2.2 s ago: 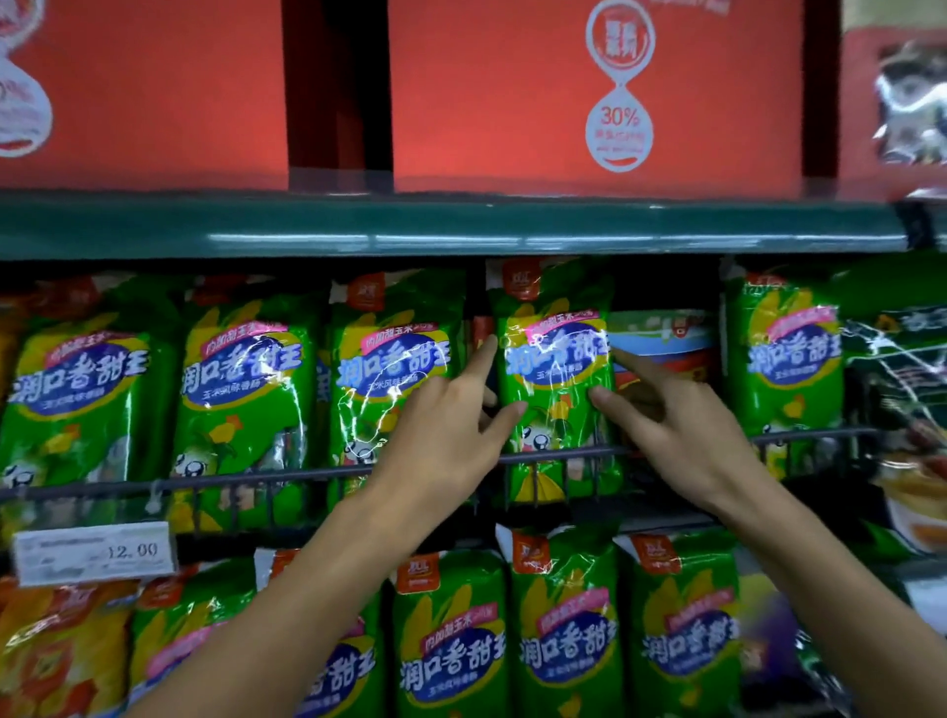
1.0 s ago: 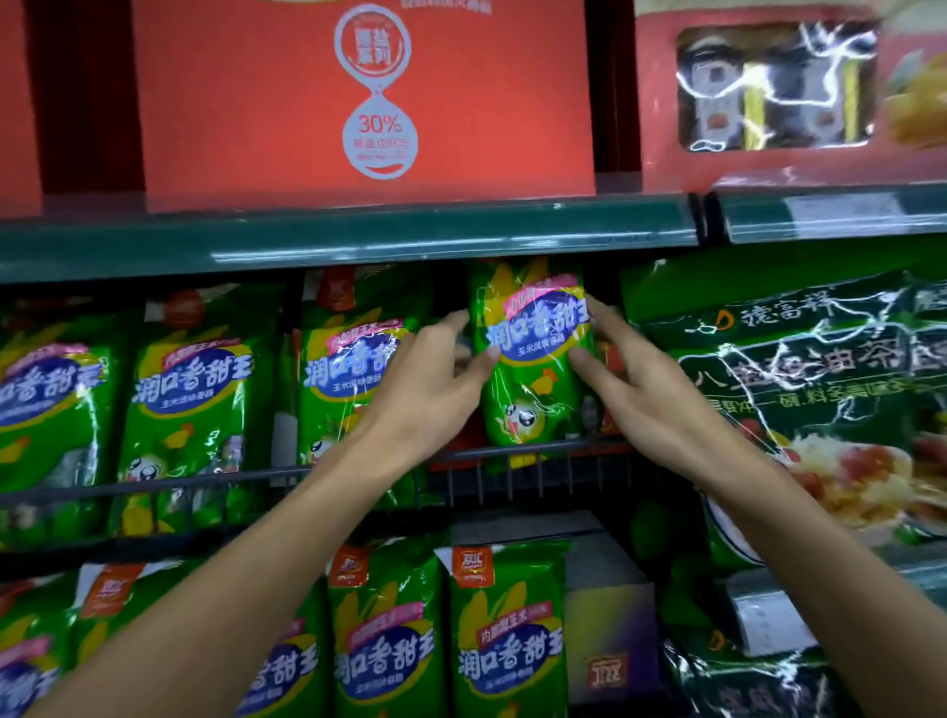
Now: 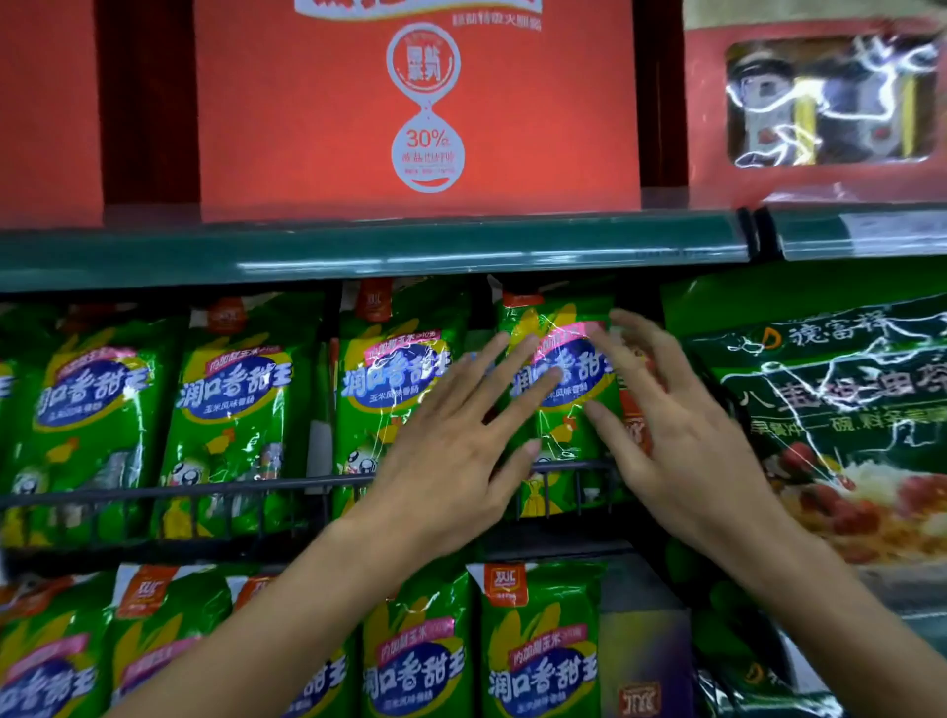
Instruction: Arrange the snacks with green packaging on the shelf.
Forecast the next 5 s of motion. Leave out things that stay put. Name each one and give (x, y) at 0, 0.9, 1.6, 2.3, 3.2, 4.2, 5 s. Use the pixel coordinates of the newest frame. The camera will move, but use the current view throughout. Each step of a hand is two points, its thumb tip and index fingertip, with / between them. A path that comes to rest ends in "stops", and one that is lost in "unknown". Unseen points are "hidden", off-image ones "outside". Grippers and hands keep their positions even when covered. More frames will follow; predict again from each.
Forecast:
green corn sausage pack: (542, 663) (542, 663) (543, 667) (571, 661) (588, 656) (599, 662) (599, 662)
left hand: (543, 440)/(557, 364) (519, 470)/(517, 405) outside/(503, 676) outside/(543, 655) (576, 694)/(521, 672) outside/(371, 682) outside/(401, 690)
right hand: (587, 410)/(588, 322) (643, 512)/(649, 443) outside/(589, 647) (612, 701)/(608, 639) (639, 704)/outside outside/(482, 655) (454, 715)/(485, 652)

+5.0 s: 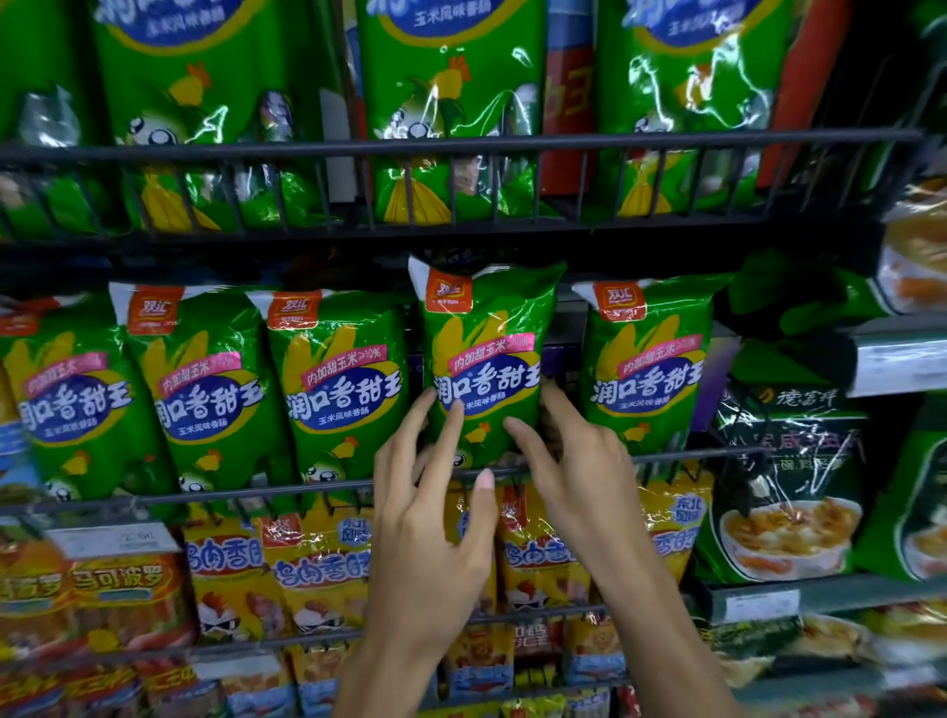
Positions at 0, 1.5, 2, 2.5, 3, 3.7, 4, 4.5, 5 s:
green corn sausage pack: (340, 391) (340, 391) (341, 390) (349, 388) (357, 391) stops
green corn sausage pack: (204, 394) (204, 394) (204, 394) (204, 394) (204, 394) (204, 393) (214, 393) (224, 391) (229, 389)
left hand: (491, 471)/(462, 397) (326, 494)/(299, 428) (301, 484)/(282, 405) (313, 498)/(285, 408) (291, 498)/(288, 426) (183, 504)/(183, 423) (191, 510)/(196, 418) (203, 511)/(205, 419) (158, 503)/(132, 415)
right hand: (511, 417)/(535, 372) (491, 470)/(508, 406) (349, 429)/(415, 365) (368, 438)/(426, 365) (372, 445)/(425, 375) (190, 455)/(266, 367) (207, 443)/(258, 362) (213, 450)/(261, 366) (184, 478)/(198, 404)

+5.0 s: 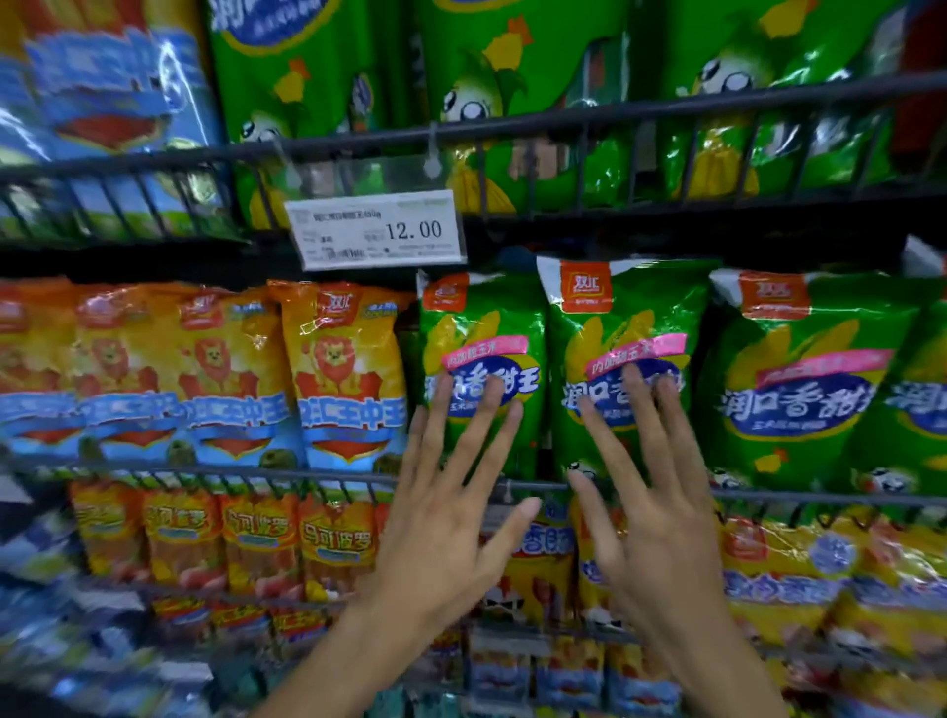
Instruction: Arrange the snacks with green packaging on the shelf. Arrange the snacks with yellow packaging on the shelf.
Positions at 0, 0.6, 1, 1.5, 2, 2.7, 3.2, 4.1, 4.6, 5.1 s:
yellow and blue lion sausage pack: (343, 382) (343, 382) (343, 382) (338, 383) (341, 379) (320, 381) stops
left hand: (535, 489)/(509, 397) (438, 515)/(450, 448) (294, 481)/(305, 416) (313, 466)/(320, 397) (318, 472)/(325, 402) (214, 468)/(220, 404) (198, 481)/(214, 415) (197, 411)/(194, 334) (142, 423)/(143, 360) (95, 441)/(100, 384)
right hand: (573, 467)/(593, 392) (541, 484)/(578, 413) (369, 481)/(400, 412) (339, 449)/(383, 357) (363, 449)/(378, 385) (291, 477)/(304, 410) (178, 462)/(213, 386) (214, 387)/(228, 320) (187, 412)/(219, 343) (96, 462)/(125, 391)

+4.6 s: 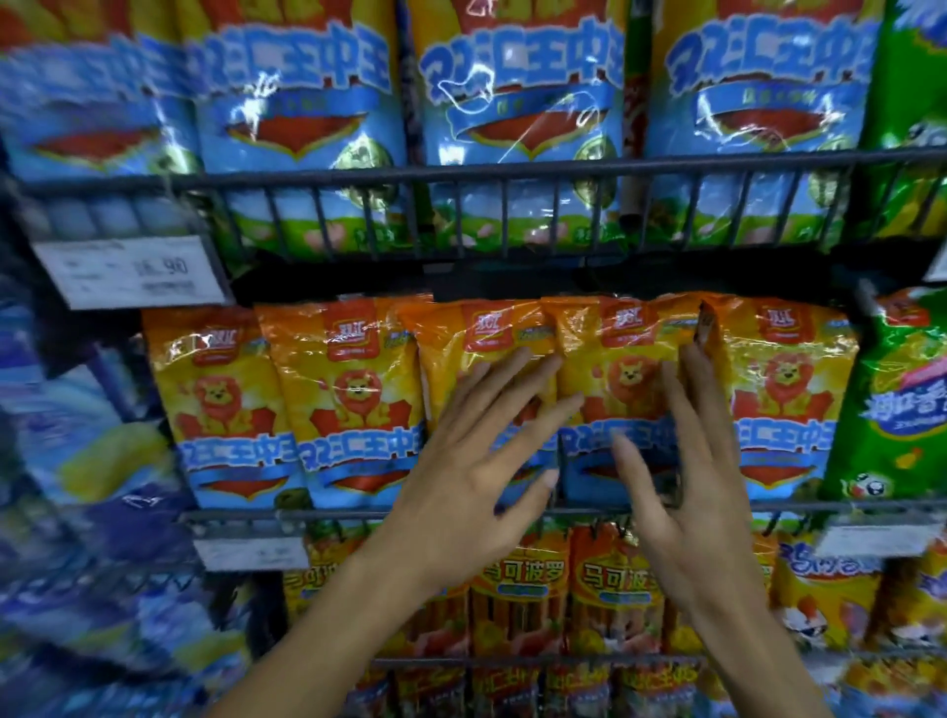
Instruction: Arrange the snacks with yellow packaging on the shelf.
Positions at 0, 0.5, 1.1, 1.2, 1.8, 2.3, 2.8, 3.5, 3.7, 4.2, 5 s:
left hand: (550, 459)/(564, 384) (456, 484)/(466, 416) (361, 508)/(341, 435) (330, 517)/(313, 441) (303, 497)/(301, 426) (418, 517)/(420, 432) (455, 473)/(454, 392) (462, 440)/(447, 355) (462, 445)/(444, 359) (459, 480)/(463, 402) (594, 472)/(604, 385)
right hand: (618, 443)/(670, 363) (491, 508)/(514, 422) (480, 529)/(491, 445) (437, 533)/(448, 449) (406, 486)/(433, 416) (485, 476)/(559, 405) (498, 458)/(551, 412) (507, 459)/(558, 420) (509, 457)/(555, 477) (527, 461)/(557, 491) (662, 450)/(695, 416)

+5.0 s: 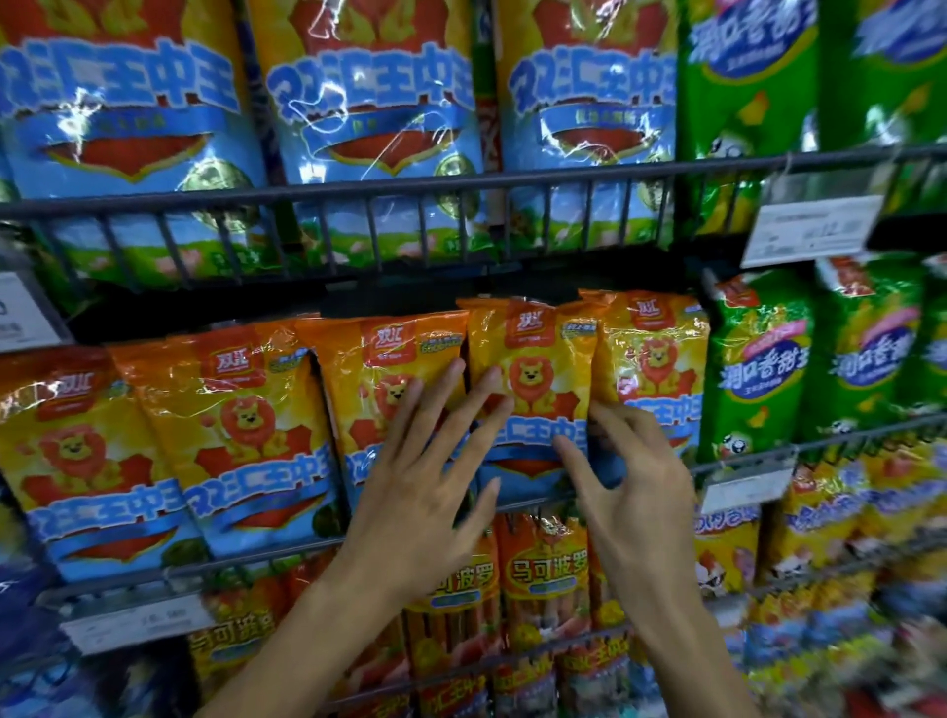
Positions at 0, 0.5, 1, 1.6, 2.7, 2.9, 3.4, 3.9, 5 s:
left hand: (502, 471)/(500, 386) (493, 463)/(502, 383) (507, 435)/(511, 350) (505, 418)/(500, 326) (505, 643)/(507, 576) (475, 668)/(464, 598) (419, 646)/(397, 589) (360, 626)/(344, 564) (386, 597)/(379, 539)
right hand: (559, 440)/(587, 404) (571, 414)/(572, 399) (557, 427)/(592, 355) (551, 384)/(580, 312) (614, 585)/(619, 531) (565, 611)/(578, 557) (483, 648)/(495, 594) (372, 604)/(384, 559) (451, 617)/(469, 555)

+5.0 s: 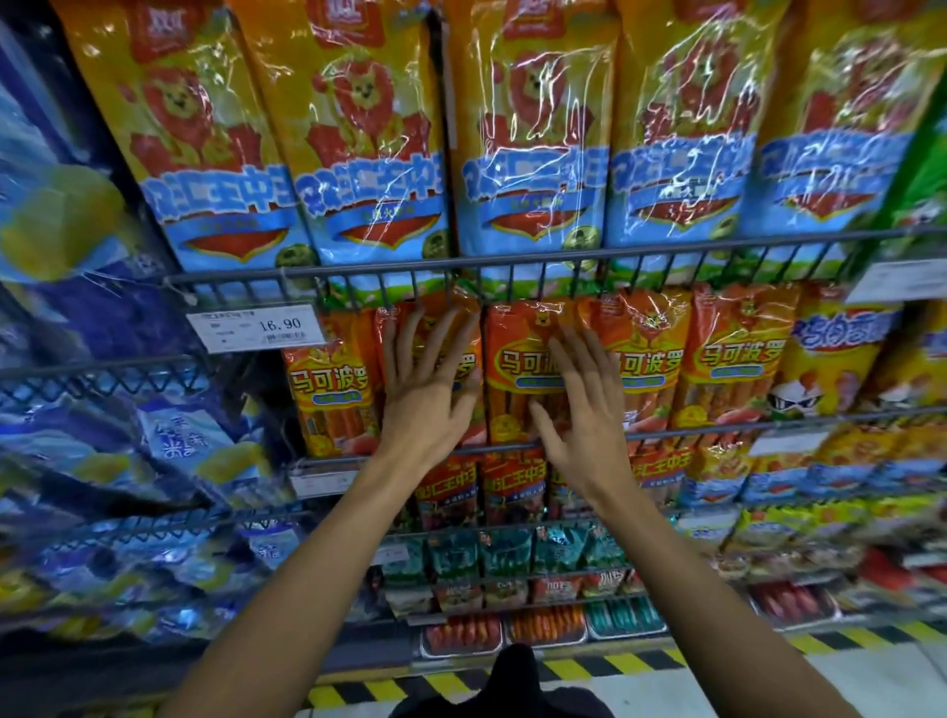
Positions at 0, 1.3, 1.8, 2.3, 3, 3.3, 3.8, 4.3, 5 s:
left hand: (474, 367)/(469, 313) (684, 396)/(682, 349) (777, 396)/(758, 352) (943, 360)/(880, 350) outside/(889, 354) outside outside outside outside
right hand: (536, 394)/(561, 337) (788, 413)/(798, 375) outside outside outside outside outside outside outside

